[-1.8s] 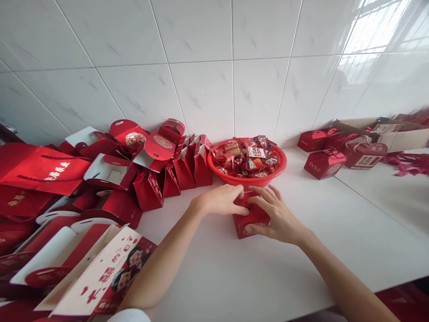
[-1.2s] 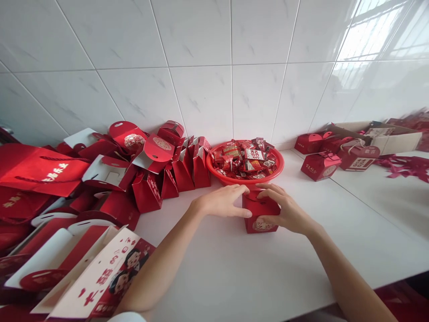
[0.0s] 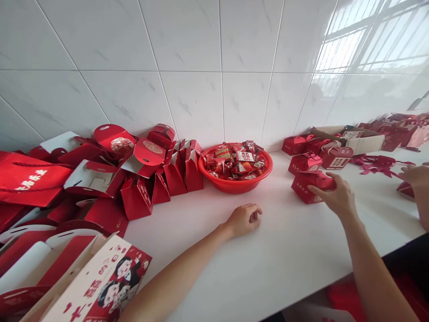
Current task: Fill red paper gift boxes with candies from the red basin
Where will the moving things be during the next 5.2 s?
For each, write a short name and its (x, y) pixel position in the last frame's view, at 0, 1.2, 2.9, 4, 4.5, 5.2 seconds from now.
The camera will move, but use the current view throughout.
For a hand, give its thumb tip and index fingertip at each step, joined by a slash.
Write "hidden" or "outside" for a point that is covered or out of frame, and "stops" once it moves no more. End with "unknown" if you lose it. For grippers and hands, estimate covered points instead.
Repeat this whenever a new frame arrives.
red gift box with heart-shaped tabs: (311, 186) (371, 169) stops
red gift box with rope handles: (145, 157) (145, 157) (232, 203) (233, 216) (234, 214) (234, 225)
right hand: (307, 183)/(320, 175) (172, 228)/(158, 215) (229, 173)/(247, 176) unknown

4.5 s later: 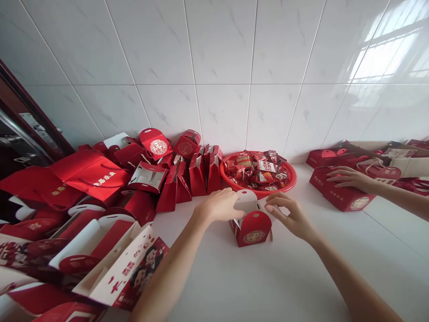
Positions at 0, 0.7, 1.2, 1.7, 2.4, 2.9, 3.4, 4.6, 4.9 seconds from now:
red gift box with rope handles: (252, 224) (252, 234) (248, 230) (247, 231) (249, 223) stops
left hand: (245, 215)/(238, 207) (265, 232)/(255, 214) (264, 226)/(258, 212) (260, 256)/(255, 215) (268, 234)/(260, 214) (248, 184)/(250, 183) (252, 182)/(258, 177) (257, 184)/(256, 187) (255, 188)/(254, 188)
right hand: (265, 207)/(265, 211) (262, 229)/(256, 205) (260, 231)/(254, 206) (257, 233)/(251, 204) (271, 203)/(266, 195) (260, 180)/(260, 175) (270, 161)/(264, 166) stops

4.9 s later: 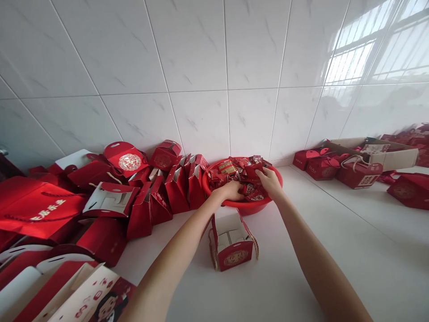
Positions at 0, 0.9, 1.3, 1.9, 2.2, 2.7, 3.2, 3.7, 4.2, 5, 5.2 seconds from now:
handful of red wrapped candies: (254, 170) (255, 172) (251, 173) (248, 175) (246, 176) (248, 175) (260, 171) (266, 168) (265, 168) stops
left hand: (241, 198)/(241, 198) (238, 198)/(239, 199) (239, 175)/(246, 170) (239, 173)/(245, 170) (239, 169)/(247, 172) (243, 171)/(243, 179) (250, 182)/(248, 190) (239, 187)/(245, 182) (245, 185)/(242, 186) (244, 189)/(246, 188) (242, 192)/(242, 191)
right hand: (255, 169)/(252, 173) (255, 170)/(253, 175) (254, 173)/(248, 173) (241, 182)/(237, 170) (241, 178)/(240, 177) (246, 172)/(248, 174) (260, 166)/(261, 166) (263, 162)/(262, 165) (263, 162)/(263, 167) (260, 163)/(260, 168) (259, 163)/(259, 168)

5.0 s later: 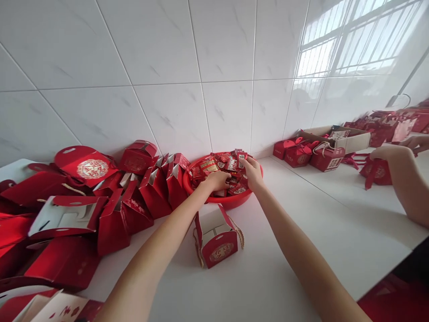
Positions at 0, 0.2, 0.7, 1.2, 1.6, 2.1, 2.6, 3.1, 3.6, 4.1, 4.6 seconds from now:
handful of red wrapped candies: (241, 163) (240, 163) (240, 162) (238, 163) (243, 162) (242, 163) (242, 163) (238, 164) (233, 168) (241, 167) (241, 167)
left hand: (227, 185)/(229, 184) (225, 188)/(225, 187) (225, 187)/(222, 190) (227, 190)/(228, 189) (229, 179)/(226, 186) (230, 181)/(231, 178) (218, 169)/(224, 164) (218, 164)/(223, 160) (221, 162)/(223, 161) (231, 189)/(231, 183) (227, 180)/(228, 182)
right hand: (238, 158)/(239, 163) (237, 158)/(238, 163) (236, 158)/(237, 162) (236, 159)/(236, 163) (239, 157)/(239, 161) (237, 157)/(238, 162) (238, 157)/(238, 161) (234, 160)/(235, 164) (229, 166)/(233, 165) (237, 162)/(237, 163) (238, 162)/(239, 160)

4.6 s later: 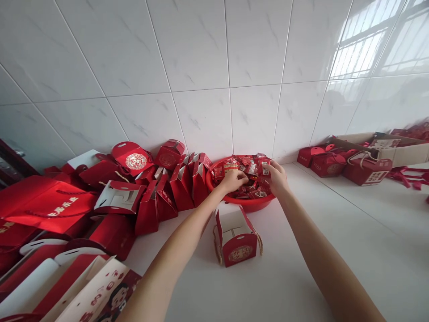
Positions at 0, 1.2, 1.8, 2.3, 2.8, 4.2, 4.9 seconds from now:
handful of red wrapped candies: (265, 170) (266, 170) (265, 169) (265, 169) (256, 171) (257, 173) (251, 178)
left hand: (249, 182)/(250, 184) (240, 170)/(243, 172) (252, 190)/(251, 187) (256, 182)/(251, 177) (242, 162)/(242, 170) (239, 167)/(237, 171) (237, 208)/(234, 206)
right hand: (262, 164)/(263, 163) (263, 164)/(264, 162) (263, 164)/(263, 163) (264, 162)/(264, 162) (253, 168)/(252, 167) (253, 168)/(256, 166) (245, 171)/(248, 177)

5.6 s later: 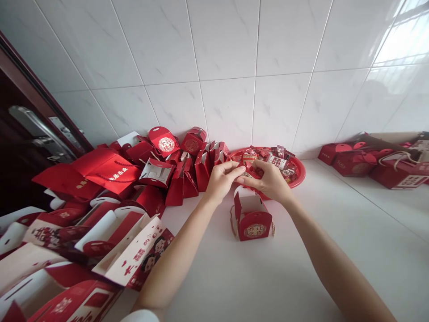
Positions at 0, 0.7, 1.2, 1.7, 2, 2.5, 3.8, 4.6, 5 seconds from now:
red gift box with rope handles: (252, 216) (252, 216) (252, 216) (250, 219) (249, 219) (248, 222) (248, 222) (246, 224) (245, 224)
handful of red wrapped candies: (252, 172) (259, 171) (269, 173) (254, 170) (247, 182) (249, 205) (249, 219) hidden hidden
left hand: (248, 166)/(245, 171) (255, 175)/(255, 173) (254, 196)/(254, 194) (240, 199)/(243, 193) (230, 204)/(232, 204) (238, 229)/(237, 202) (243, 228)/(239, 205) (243, 222)/(246, 187) (243, 225)/(243, 202)
right hand: (235, 180)/(258, 178) (253, 154)/(268, 173) (265, 154)/(268, 167) (252, 172)/(249, 163) (242, 188)/(240, 186) (250, 204)/(239, 200) (262, 204)/(258, 194) (258, 211)/(257, 219) (265, 204)/(264, 207)

